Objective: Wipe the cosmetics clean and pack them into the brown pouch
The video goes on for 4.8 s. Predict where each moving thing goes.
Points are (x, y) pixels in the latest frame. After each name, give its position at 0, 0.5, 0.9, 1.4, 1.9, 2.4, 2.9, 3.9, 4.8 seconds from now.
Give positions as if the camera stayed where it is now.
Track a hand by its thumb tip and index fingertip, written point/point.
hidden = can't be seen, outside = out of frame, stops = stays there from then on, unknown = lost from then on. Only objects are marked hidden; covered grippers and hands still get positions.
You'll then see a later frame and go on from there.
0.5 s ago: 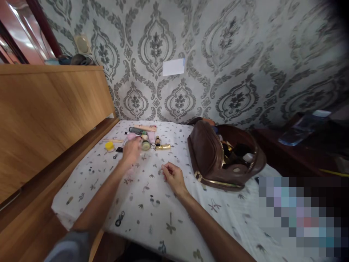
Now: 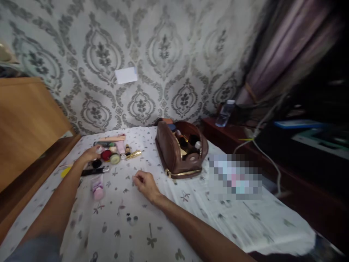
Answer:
white wipe: hidden (114, 158) (134, 174) (141, 177) (132, 186) (130, 182) (135, 183) (130, 183) (127, 187)
pink cream jar: hidden (124, 156) (144, 169) (147, 171) (140, 183) (138, 180) (140, 180) (137, 182) (136, 186)
left hand: (104, 156)/(104, 149) (128, 157)/(120, 156) (145, 171)/(140, 172) (140, 173)/(144, 164) (137, 168)/(144, 168) (133, 165)/(143, 165) (139, 170)/(138, 174) (134, 168)/(137, 170) (136, 171)/(137, 174)
right hand: (134, 178)/(136, 184) (130, 175)/(133, 162) (142, 181)/(145, 168) (141, 178)/(146, 168) (136, 196)/(137, 175) (135, 189)/(137, 172) (134, 191)/(136, 175) (133, 194)/(133, 174) (133, 198)/(131, 175)

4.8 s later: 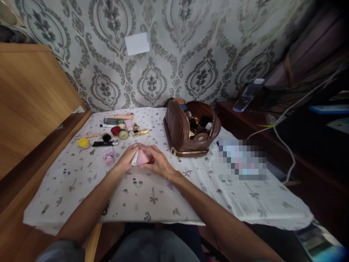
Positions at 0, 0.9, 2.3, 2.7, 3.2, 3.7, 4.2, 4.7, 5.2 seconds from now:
white wipe: (135, 158) (131, 158) hidden (138, 157) (138, 158) (131, 150) (144, 154) (137, 155) (144, 157)
pink cream jar: (142, 157) (140, 158) (145, 153) (145, 151) (144, 153) (142, 158) (149, 153) (143, 158) (149, 151)
right hand: (139, 167)/(139, 148) (137, 169)/(140, 150) (142, 160)/(142, 146) (140, 160)/(146, 147) (140, 161)/(146, 148) (139, 167)/(139, 152) (143, 158)/(145, 148) (139, 166)/(140, 151) (143, 158)/(146, 142)

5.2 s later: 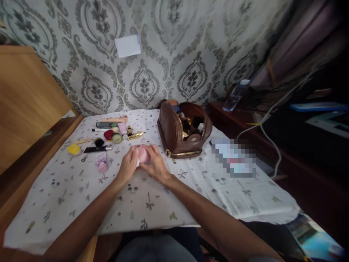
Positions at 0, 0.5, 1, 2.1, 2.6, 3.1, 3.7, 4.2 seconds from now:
pink cream jar: (143, 155) (143, 158) (189, 101) hidden hidden (179, 118) stops
left hand: (137, 149)/(141, 150) (135, 153)/(140, 147) (134, 148)/(134, 147) (145, 155)/(144, 156) (145, 155)/(144, 155) (141, 158)/(140, 154) (136, 166)/(142, 156) (129, 158)/(136, 157)
right hand: (137, 163)/(139, 146) (133, 169)/(138, 154) (182, 106)/(190, 95) (176, 115)/(176, 114) (180, 112)/(178, 113) (145, 169)/(147, 171) (145, 167)/(145, 168) (137, 159)/(137, 164)

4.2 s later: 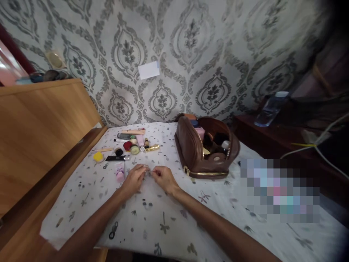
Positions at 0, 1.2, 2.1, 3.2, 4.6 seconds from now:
white wipe: hidden hidden (153, 174) (146, 174) hidden
red jar with gold lid: (128, 146) hidden (155, 168) (148, 179) (150, 178)
left hand: (144, 171)/(151, 171) (129, 149)/(132, 143) (157, 173)/(160, 158) (157, 161)/(154, 165) (156, 167)/(153, 165)
right hand: (152, 173)/(152, 179) (151, 179)/(149, 181) (167, 170)/(161, 167) (153, 196)/(152, 176) (152, 188)/(155, 173)

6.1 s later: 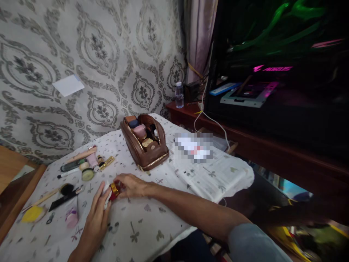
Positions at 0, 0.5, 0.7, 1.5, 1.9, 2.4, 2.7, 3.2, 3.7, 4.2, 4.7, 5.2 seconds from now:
white wipe: (107, 201) (113, 188) (112, 191) (107, 196) (110, 199) (106, 201) (106, 201) (104, 200) (104, 201) (106, 202) (101, 202) (102, 191)
left hand: (109, 204)/(111, 188) (110, 201)/(116, 186) (115, 196)/(115, 181) (118, 198)/(113, 183) (117, 200)/(114, 186) (116, 199)/(113, 187) (116, 198)/(112, 186) (116, 199)/(110, 187) (115, 200)/(111, 186) (115, 200)/(113, 186) (112, 198)/(105, 185) (115, 190)/(108, 176)
right hand: (116, 200)/(112, 186) (116, 199)/(114, 186) (115, 198)/(114, 187) (112, 194)/(110, 188) (113, 202)/(110, 180) (114, 206)/(109, 183) (114, 203)/(111, 187) (115, 207)/(106, 179) (115, 206)/(108, 181) (114, 204)/(110, 182) (110, 201)/(109, 187) (109, 197)/(111, 182)

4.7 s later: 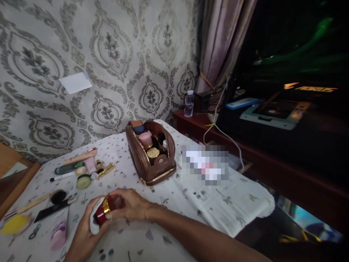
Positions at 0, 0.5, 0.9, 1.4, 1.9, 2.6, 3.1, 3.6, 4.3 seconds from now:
white wipe: (94, 220) (97, 206) (100, 206) (98, 212) (98, 204) (111, 202) (108, 200) (96, 202) (104, 203)
red jar with gold lid: (105, 209) (109, 200) (113, 196) (110, 197) (111, 198) (119, 200) (120, 194) (104, 204) (115, 200)
left hand: (107, 215)/(101, 198) (113, 208)/(106, 188) (105, 198)/(114, 195) (97, 198)/(111, 199) (103, 202)/(109, 191) (111, 206)/(116, 189) (109, 212)/(112, 190) (102, 204)/(107, 189) (109, 207)/(105, 192)
right hand: (105, 222)/(105, 201) (105, 217)/(108, 196) (109, 208)/(111, 190) (103, 210)/(109, 191) (109, 206)/(110, 191) (113, 206)/(114, 198) (108, 205)/(113, 195) (102, 222)/(111, 196) (107, 215)/(107, 193)

